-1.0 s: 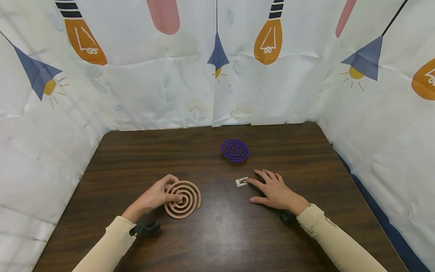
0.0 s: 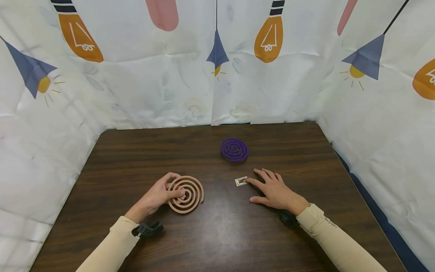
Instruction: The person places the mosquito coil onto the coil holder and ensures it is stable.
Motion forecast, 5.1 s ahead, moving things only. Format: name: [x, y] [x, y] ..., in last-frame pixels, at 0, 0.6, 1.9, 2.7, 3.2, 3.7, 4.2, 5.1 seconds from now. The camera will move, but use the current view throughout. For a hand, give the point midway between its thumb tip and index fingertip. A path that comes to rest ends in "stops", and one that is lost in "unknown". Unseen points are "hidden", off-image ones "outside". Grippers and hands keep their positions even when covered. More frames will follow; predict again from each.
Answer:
tan spiral mosquito coil: [186, 194] [190, 190] [202, 183] [206, 180] [212, 177] [213, 176] [217, 174] [221, 173]
left hand: [175, 187] [179, 183] [190, 176] [196, 174] [202, 171] [203, 170] [207, 168] [211, 167]

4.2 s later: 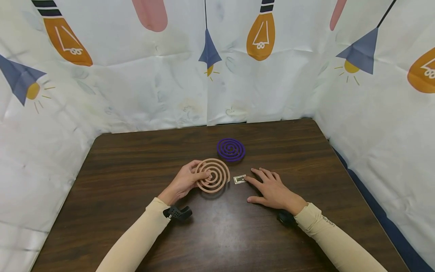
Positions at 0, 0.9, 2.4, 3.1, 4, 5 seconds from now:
tan spiral mosquito coil: [213, 175] [217, 174] [225, 175] [229, 175] [232, 174] [236, 175]
left hand: [202, 169] [207, 169] [215, 169] [219, 169] [222, 168] [226, 169]

